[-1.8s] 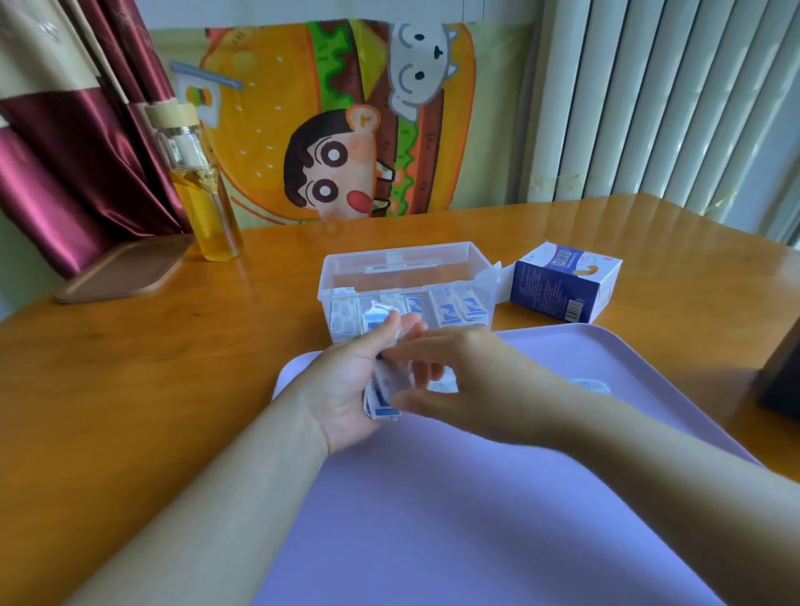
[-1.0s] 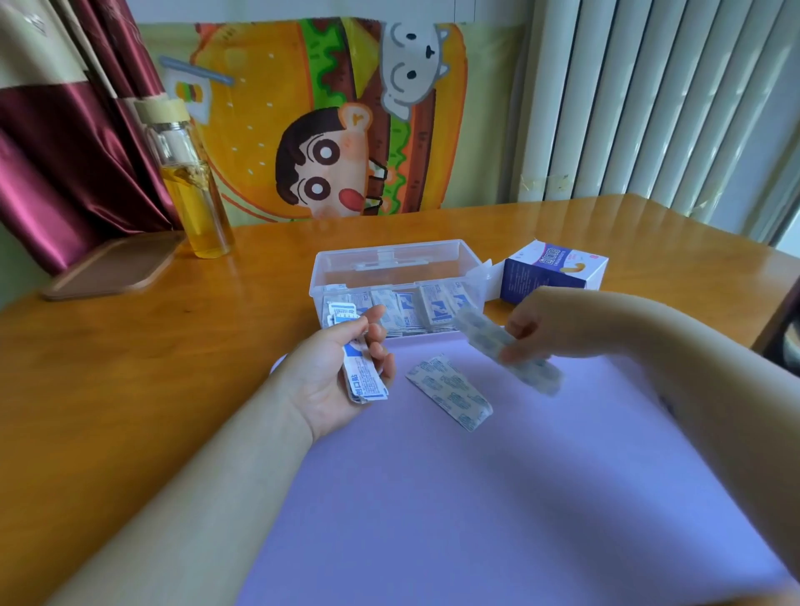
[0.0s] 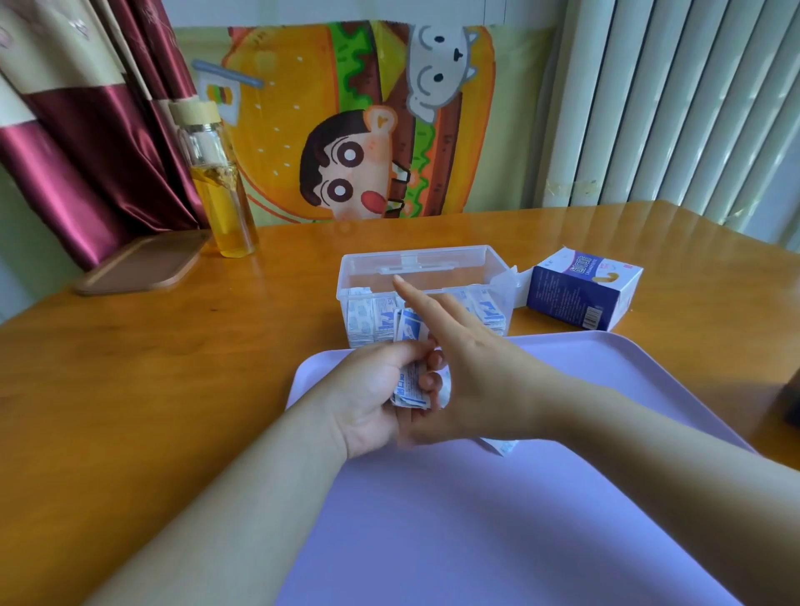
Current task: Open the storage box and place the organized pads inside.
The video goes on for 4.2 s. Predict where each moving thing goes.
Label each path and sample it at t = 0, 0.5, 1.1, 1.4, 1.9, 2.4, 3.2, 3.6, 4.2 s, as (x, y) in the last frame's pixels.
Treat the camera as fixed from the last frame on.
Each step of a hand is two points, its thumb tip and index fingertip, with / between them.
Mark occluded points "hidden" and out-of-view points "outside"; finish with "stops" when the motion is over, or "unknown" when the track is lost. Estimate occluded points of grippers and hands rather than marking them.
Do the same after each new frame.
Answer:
stack of blue-and-white wrapped pads: (411, 362) (420, 340) (440, 260) (432, 284) (434, 309) (437, 316) stops
pale patterned bandage strip: (502, 388) (487, 399) (487, 399) (487, 399) (487, 399) (487, 399) hidden hidden hidden
small bunch of pale patterned bandage strips: (481, 427) (481, 427) (481, 427) (481, 427) (481, 427) (481, 427) (461, 406) (472, 419) (474, 412)
left hand: (440, 345)/(445, 345) (448, 351)/(468, 349) (428, 283)/(413, 282) (412, 288)/(411, 300) (401, 285)/(412, 307) (400, 269)/(407, 299) (397, 361)/(424, 362) (434, 405)/(458, 380) (439, 411)/(472, 397)
right hand: (401, 435)/(393, 270) (425, 317)/(409, 283) (439, 250)/(424, 250) (435, 281)/(425, 280) (427, 285)/(414, 285) (450, 252)/(422, 272) (445, 418)/(467, 402) (467, 433)/(467, 406) (488, 408)/(476, 402)

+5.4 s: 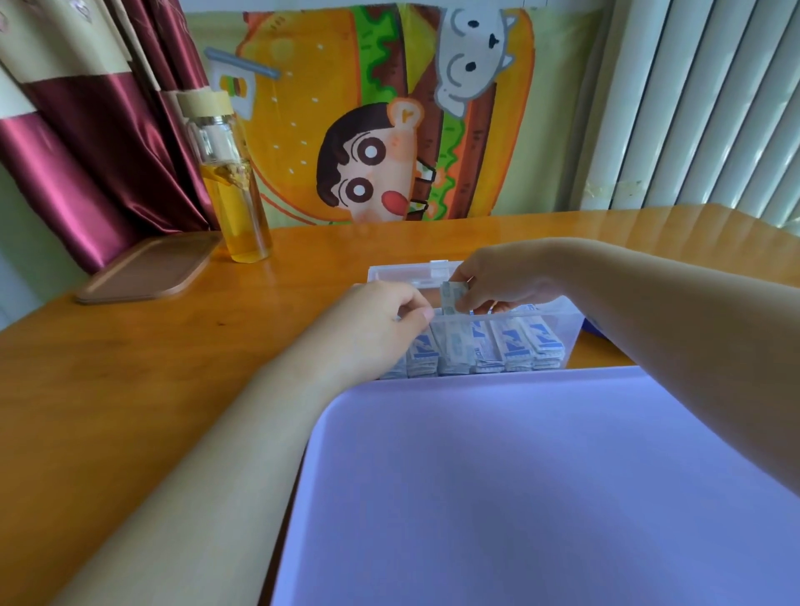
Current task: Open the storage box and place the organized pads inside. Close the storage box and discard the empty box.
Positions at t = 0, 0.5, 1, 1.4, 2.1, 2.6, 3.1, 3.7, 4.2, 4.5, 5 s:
small bunch of pale patterned bandage strips: (455, 322) (449, 335) stops
clear plastic storage box with hinged lid: (472, 322) (472, 322) (472, 322) (466, 308) (475, 302) (474, 313) (470, 311) (477, 311) stops
blue-and-white cardboard bandage box: (592, 329) (592, 329) (592, 329) (592, 329) (592, 329) (592, 329) (592, 329) (592, 329) (638, 308) (652, 214) (441, 302)
left hand: (430, 303)/(435, 319) (427, 305)/(436, 325) (426, 307)/(438, 320) (428, 307)/(440, 329) (399, 208)/(411, 212) (420, 287)/(436, 271) (413, 295)/(433, 271) (407, 292)/(425, 273) (425, 281)/(420, 260) (459, 272)/(448, 250) (370, 258)/(380, 182)
right hand: (459, 308)/(445, 302) (445, 309)/(438, 290) (525, 225)/(536, 254) (522, 255)/(519, 256) (520, 244)/(505, 205) (494, 350)/(477, 255) (476, 327)/(477, 274) (537, 264)/(547, 226) (645, 320)/(665, 276) (668, 241)/(721, 172) (516, 488)/(528, 264)

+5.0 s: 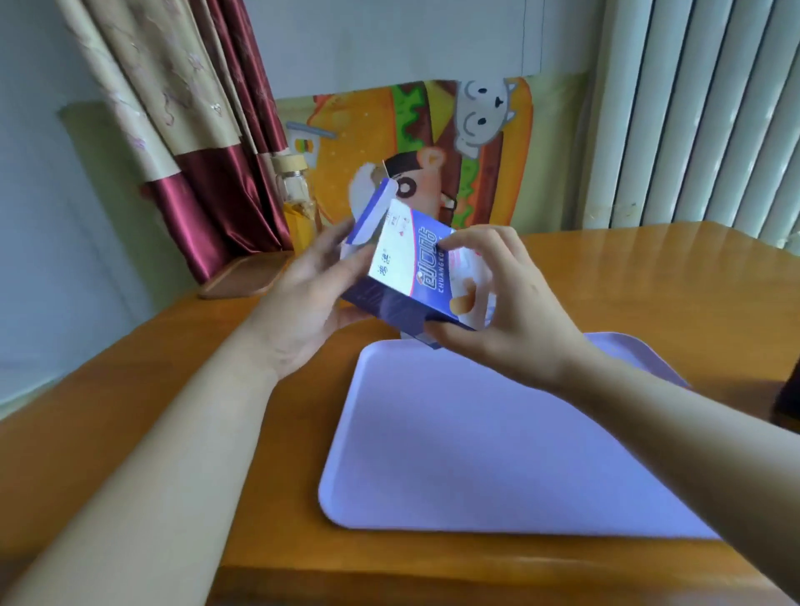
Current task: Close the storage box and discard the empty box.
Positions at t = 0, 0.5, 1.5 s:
blue-and-white cardboard bandage box: (416, 269) (94, 486) outside
left hand: (379, 242)/(385, 217) (114, 430)/(166, 343) outside
right hand: (428, 320)/(441, 246) (172, 508)/(207, 403) outside/(120, 597)

